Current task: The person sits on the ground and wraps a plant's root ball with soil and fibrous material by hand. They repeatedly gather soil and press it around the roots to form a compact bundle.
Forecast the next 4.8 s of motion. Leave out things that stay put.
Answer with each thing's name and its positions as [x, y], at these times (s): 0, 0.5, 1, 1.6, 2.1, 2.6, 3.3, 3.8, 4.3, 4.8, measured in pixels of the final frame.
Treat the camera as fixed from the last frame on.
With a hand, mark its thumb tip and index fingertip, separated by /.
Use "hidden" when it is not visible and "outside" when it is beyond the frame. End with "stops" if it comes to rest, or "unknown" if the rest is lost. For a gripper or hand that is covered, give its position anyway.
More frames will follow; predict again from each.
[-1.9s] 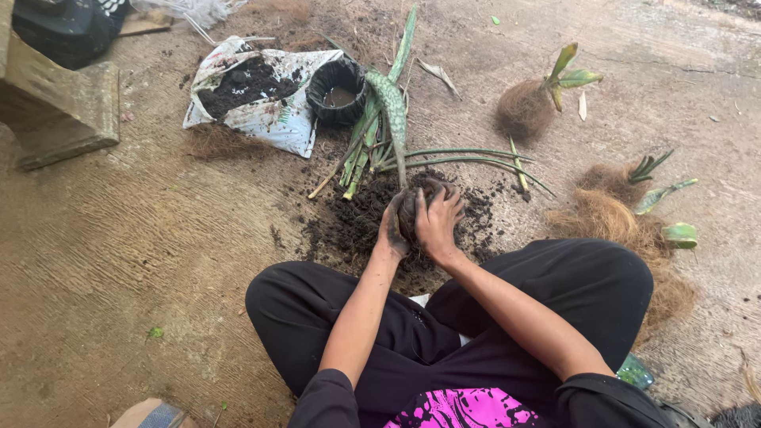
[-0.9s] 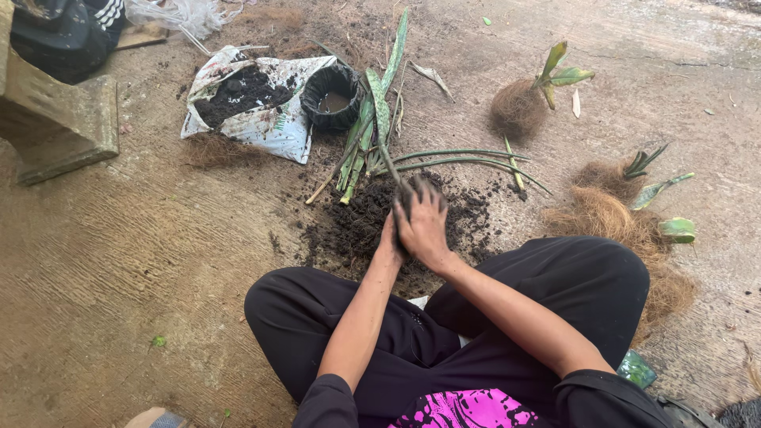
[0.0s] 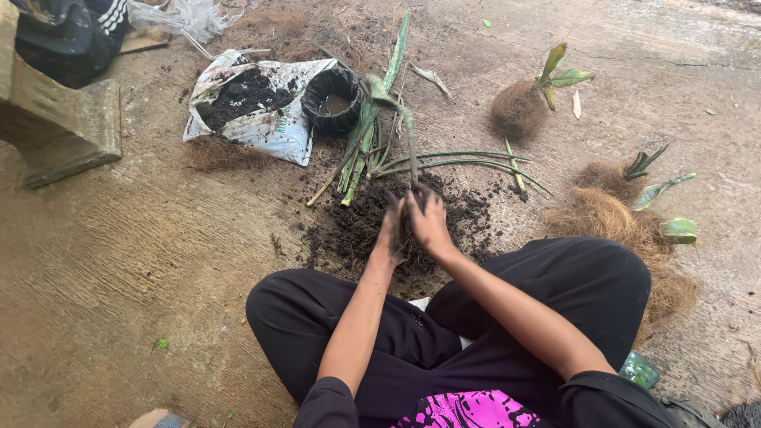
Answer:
left hand: [392, 197]/[416, 197] [394, 200]/[408, 199] [375, 193]/[405, 193] [394, 199]/[411, 191] [382, 192]/[412, 195] [387, 189]/[410, 191] [396, 196]/[415, 197] [396, 197]/[406, 191] [382, 199]/[402, 204] [375, 198]/[408, 197]
right hand: [407, 196]/[420, 188] [407, 199]/[412, 192] [401, 204]/[407, 191] [391, 210]/[396, 183] [402, 197]/[422, 190] [402, 199]/[410, 189] [422, 188]/[427, 188] [414, 191]/[421, 184] [403, 200]/[403, 197] [393, 202]/[404, 181]

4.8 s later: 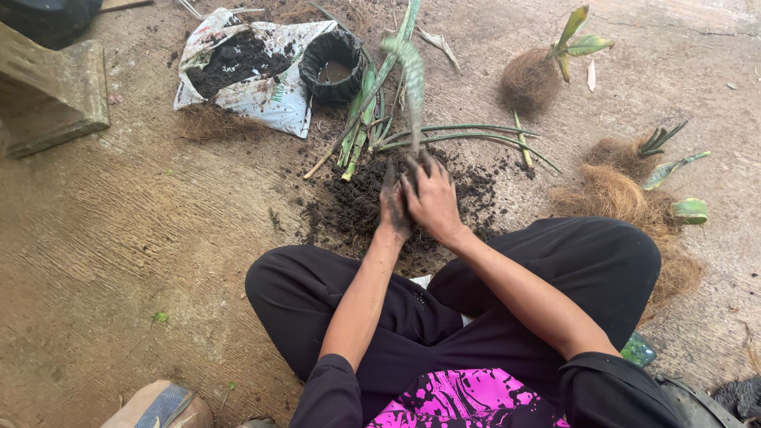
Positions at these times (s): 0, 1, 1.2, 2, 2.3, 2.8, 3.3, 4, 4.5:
snake plant leaf with soil root ball: [410, 184] [423, 192] [411, 188] [413, 191] [420, 198] [419, 202] [414, 197] [397, 197] [370, 191]
left hand: [381, 172]/[415, 171] [403, 177]/[416, 177] [394, 168]/[420, 166] [395, 174]/[415, 171] [397, 182]/[390, 176] [400, 186]/[390, 183] [396, 176]/[414, 181] [390, 177]/[397, 180] [355, 169]/[377, 167]
right hand: [401, 178]/[412, 154] [426, 170]/[416, 179] [404, 179]/[427, 164] [422, 154]/[440, 141] [410, 173]/[403, 183] [413, 187]/[406, 194] [404, 180]/[411, 184] [544, 150]/[512, 144] [471, 163]/[478, 162]

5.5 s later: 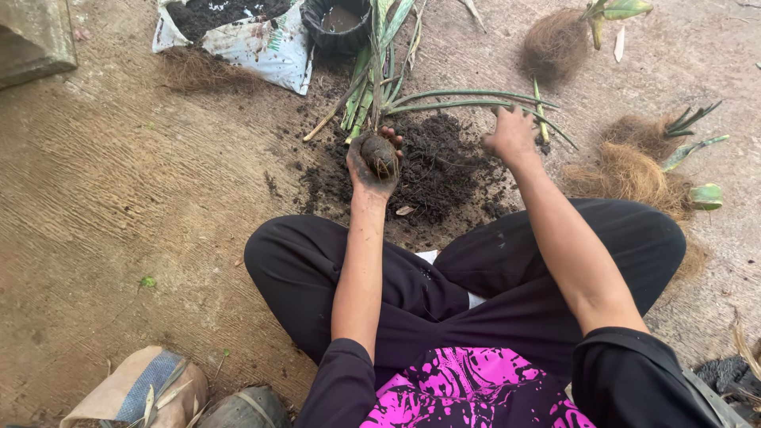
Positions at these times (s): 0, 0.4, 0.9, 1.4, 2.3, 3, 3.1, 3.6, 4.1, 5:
snake plant leaf with soil root ball: [378, 153] [379, 155] [381, 155] [379, 155] [358, 152] [359, 153] [361, 153] [366, 156] [406, 162] [404, 173]
left hand: [360, 133]/[383, 130] [361, 135]/[384, 130] [364, 136]/[385, 132] [358, 135]/[381, 131] [339, 136]/[364, 129] [342, 135]/[365, 131] [342, 136]/[365, 131] [348, 135]/[370, 134] [390, 138]/[404, 143] [382, 154]/[409, 151]
right hand: [484, 133]/[492, 109] [409, 168]/[412, 133] [435, 163]/[426, 135] [433, 151]/[453, 131] [429, 135]/[439, 124] [429, 140]/[431, 133] [425, 159]/[437, 134] [449, 126]/[454, 114] [455, 111]/[441, 107] [427, 187]/[421, 169]

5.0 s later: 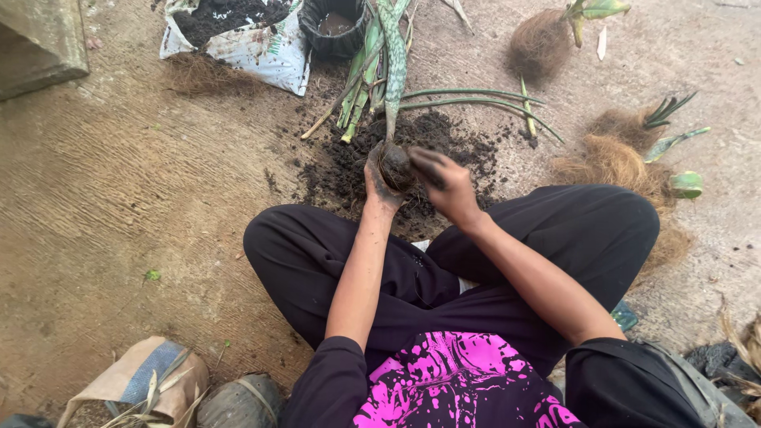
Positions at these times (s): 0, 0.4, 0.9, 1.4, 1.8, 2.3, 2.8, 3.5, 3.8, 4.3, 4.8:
snake plant leaf with soil root ball: [396, 165] [400, 167] [428, 173] [435, 166] [437, 175] [432, 178] [429, 179] [448, 197] [451, 198] [458, 191] [523, 177]
left hand: [374, 147]/[400, 144] [384, 149]/[403, 147] [419, 164]/[413, 158] [440, 163]/[436, 147] [448, 172]/[443, 161] [432, 171]/[433, 166] [442, 182]/[431, 155] [437, 187]/[415, 158] [431, 186]/[412, 165] [412, 168]/[392, 148] [355, 168]/[322, 154]
right hand: [415, 174]/[409, 156] [413, 170]/[416, 145] [449, 144]/[431, 150] [456, 141]/[430, 156] [444, 152]/[429, 154] [440, 141]/[423, 163] [435, 159]/[417, 166] [451, 172]/[434, 183] [457, 171]/[438, 183] [459, 167]/[445, 186] [523, 152]/[506, 165]

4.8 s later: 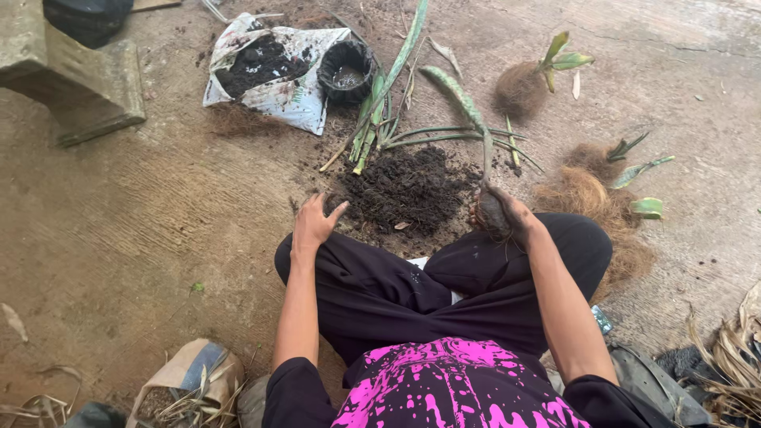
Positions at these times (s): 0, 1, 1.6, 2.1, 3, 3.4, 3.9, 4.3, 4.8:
snake plant leaf with soil root ball: [491, 207] [490, 202] [670, 351] [642, 287] [408, 218] [394, 211] [393, 219] [399, 220] [394, 227]
left hand: [348, 204]/[320, 193] [317, 208]/[318, 199] [181, 343]/[191, 326] [228, 280]/[225, 264] [428, 219]/[426, 196] [367, 198]/[386, 191] [374, 205]/[396, 199] [381, 207]/[389, 201] [377, 212]/[392, 202]
right hand: [490, 186]/[477, 197] [487, 182]/[476, 197] [690, 320]/[647, 313] [664, 268]/[615, 264] [409, 205]/[400, 193] [396, 205]/[395, 193] [419, 184]/[400, 192] [398, 198]/[395, 207] [377, 233]/[374, 221]

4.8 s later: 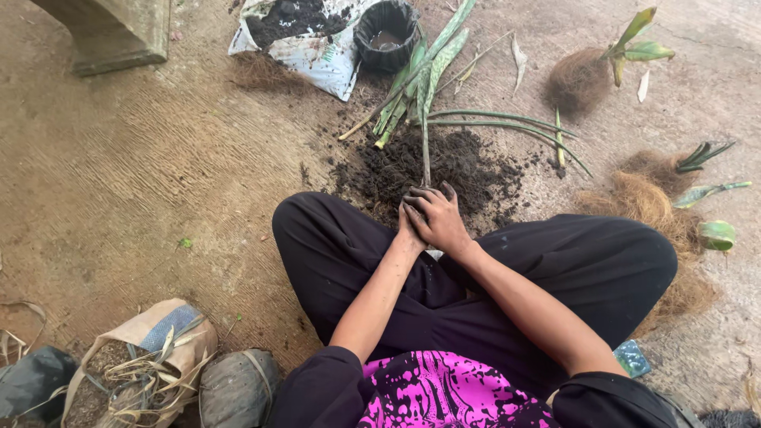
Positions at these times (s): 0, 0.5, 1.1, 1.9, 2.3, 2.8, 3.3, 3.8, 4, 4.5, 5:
snake plant leaf with soil root ball: [424, 210] [429, 206] [430, 204] [441, 209] [444, 214] [445, 208] [435, 217] [438, 218] [436, 212] [441, 182] [433, 194]
left hand: [408, 194]/[426, 186] [412, 185]/[430, 188] [419, 186]/[435, 189] [431, 188]/[444, 198] [423, 188]/[444, 193] [430, 191]/[448, 203] [421, 196]/[436, 205] [427, 195]/[442, 204] [427, 189]/[441, 198] [426, 162]/[444, 163] [420, 170]/[428, 169]
right hand: [407, 212]/[406, 199] [424, 189]/[435, 179] [431, 181]/[443, 177] [442, 181]/[443, 190] [338, 286]/[351, 253] outside/[285, 406] [331, 302]/[335, 281] [614, 162]/[577, 141] [614, 108]/[565, 96] [460, 161]/[441, 171] [430, 185]/[436, 176]

